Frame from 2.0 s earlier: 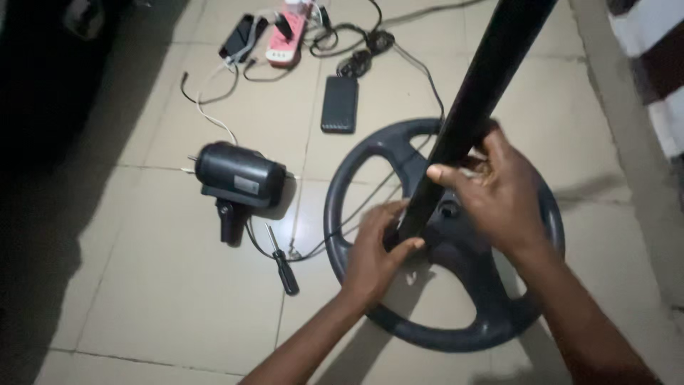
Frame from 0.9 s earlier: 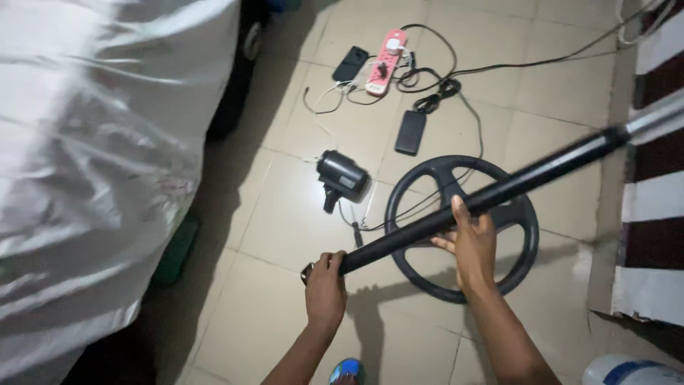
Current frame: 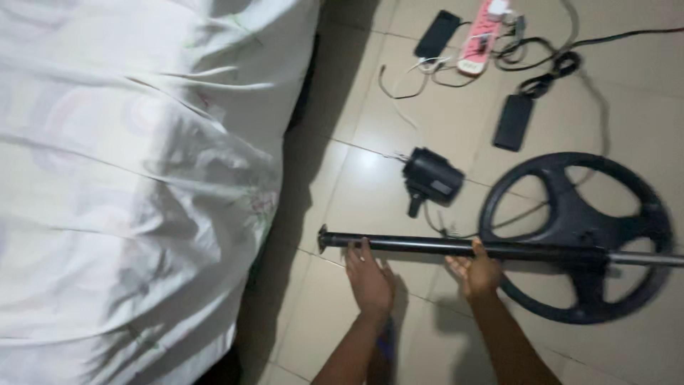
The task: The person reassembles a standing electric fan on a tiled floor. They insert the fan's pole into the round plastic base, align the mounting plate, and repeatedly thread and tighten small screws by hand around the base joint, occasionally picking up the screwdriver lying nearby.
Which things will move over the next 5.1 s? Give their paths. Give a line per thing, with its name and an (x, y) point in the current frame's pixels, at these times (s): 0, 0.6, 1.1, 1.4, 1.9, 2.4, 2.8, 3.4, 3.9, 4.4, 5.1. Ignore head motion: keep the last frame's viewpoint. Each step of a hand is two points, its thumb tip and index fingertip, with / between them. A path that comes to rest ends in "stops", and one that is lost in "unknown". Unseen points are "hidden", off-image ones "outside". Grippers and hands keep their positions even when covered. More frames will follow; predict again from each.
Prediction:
black fan pole with silver tube and mounting plate: (502, 250) (448, 228) (437, 224) (435, 224) (424, 220) stops
left hand: (387, 258)/(361, 229) (380, 223)/(382, 227) (371, 229)/(373, 228) (367, 229)/(368, 231) (371, 230)/(373, 229) (380, 281)/(384, 267) outside unknown
right hand: (473, 225)/(468, 225) (423, 202)/(427, 208) (417, 207)/(418, 211) (415, 209)/(411, 213) (404, 218)/(398, 223) (406, 275)/(399, 273) outside unknown

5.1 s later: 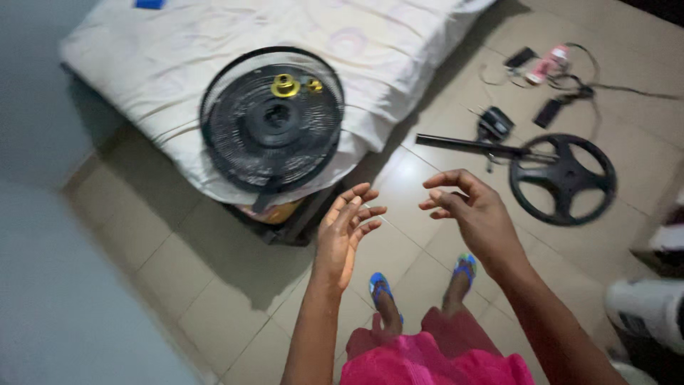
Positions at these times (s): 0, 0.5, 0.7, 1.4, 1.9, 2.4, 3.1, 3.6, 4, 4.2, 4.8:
black fan pole with silver tube and mounting plate: (486, 149) (486, 149) (486, 149) (486, 149) (486, 149) (486, 149) (486, 149) (486, 149) (497, 154) (495, 157) (500, 153)
left hand: (356, 200)/(365, 187) (444, 187)/(452, 181) (479, 181)/(486, 176) (614, 140)/(612, 140) (596, 129)/(593, 132) (562, 94)/(564, 99) (533, 99)/(534, 106) (492, 149)/(491, 148) (465, 153)/(467, 145) (455, 154)/(459, 143) (456, 151)/(464, 143)
right hand: (435, 191)/(429, 185) (510, 198)/(502, 191) (544, 194)/(533, 187) outside/(672, 152) (683, 141)/(667, 139) outside/(673, 94) (629, 96)/(620, 98) (513, 140)/(510, 141) (489, 149)/(484, 150) (485, 154)/(482, 155) (493, 151)/(490, 154)

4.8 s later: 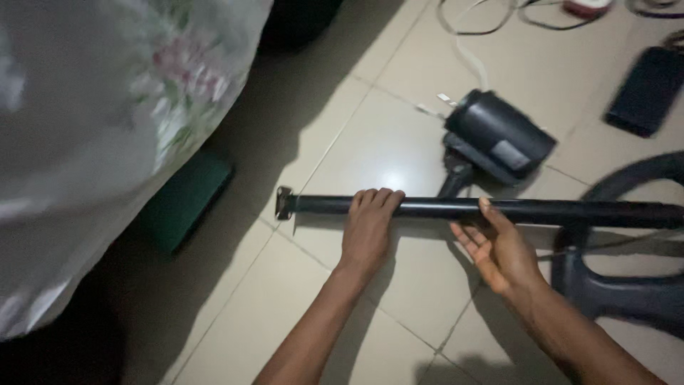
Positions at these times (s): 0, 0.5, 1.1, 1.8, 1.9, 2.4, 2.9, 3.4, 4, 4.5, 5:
black fan pole with silver tube and mounting plate: (508, 211) outside hidden outside outside outside outside outside outside outside outside
left hand: (383, 218)/(400, 193) (535, 234)/(566, 193) outside outside outside outside outside outside outside outside outside
right hand: (486, 206)/(478, 212) outside outside outside outside outside outside outside outside outside outside

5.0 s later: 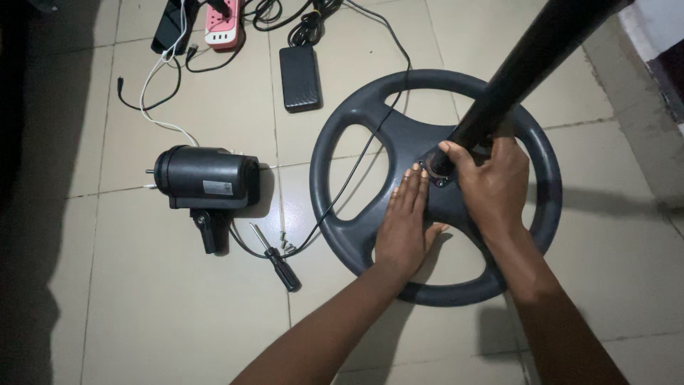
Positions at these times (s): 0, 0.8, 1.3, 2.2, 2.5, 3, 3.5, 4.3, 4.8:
black fan pole with silver tube and mounting plate: (519, 71) (531, 61) (523, 64) (522, 61) (523, 58) (523, 66) (539, 65) (544, 58) (540, 58)
right hand: (444, 143)/(467, 131) (446, 145)/(467, 136) (445, 146)/(471, 128) (442, 145)/(467, 133) (443, 150)/(465, 135) (442, 165)/(449, 143) (443, 170)/(451, 153) (442, 169)/(450, 154) (442, 168)/(446, 147)

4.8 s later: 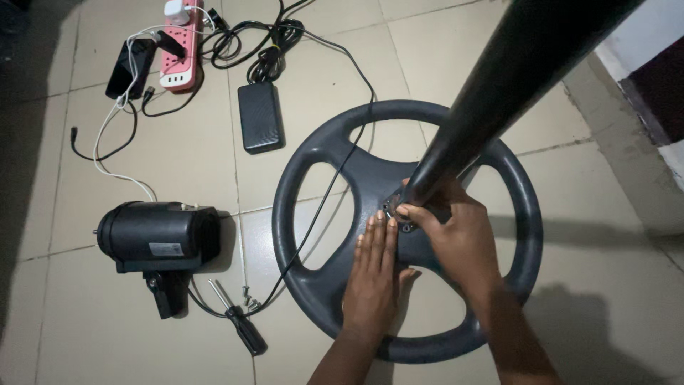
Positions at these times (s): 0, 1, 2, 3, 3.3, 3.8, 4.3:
black fan pole with silver tube and mounting plate: (494, 92) (488, 96) (486, 105) (465, 146) stops
left hand: (418, 273)/(389, 221) (417, 271)/(391, 220) (420, 272)/(395, 221) (422, 271)/(392, 216) (396, 295)/(390, 236) (250, 340)/(243, 322) (248, 338)/(247, 322)
right hand: (405, 211)/(409, 186) (406, 219)/(411, 197) (410, 218)/(411, 205) (420, 226)/(468, 185) (378, 236)/(385, 224) (240, 295)/(237, 290) (246, 291)/(243, 287)

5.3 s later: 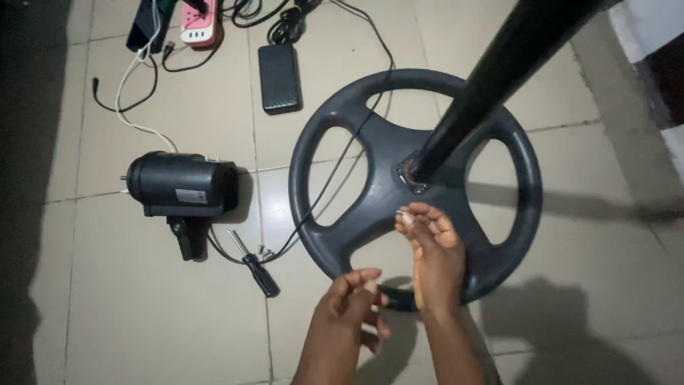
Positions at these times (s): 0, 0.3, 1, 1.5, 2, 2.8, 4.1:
small silver screw: (402, 213) (398, 209) (374, 249) (408, 220) (417, 197) (430, 195) hidden
left hand: (370, 282)/(377, 277) (375, 253)/(373, 242) (345, 285)/(324, 245) (343, 289)/(325, 246) (367, 305)/(369, 258) (409, 231)/(401, 197) (412, 232)/(406, 199)
right hand: (411, 216)/(413, 206) (406, 213)/(406, 209) (383, 244)/(383, 246) (414, 223)/(410, 217) (425, 201)/(428, 197) (438, 199)/(435, 189) (422, 205)/(417, 194)

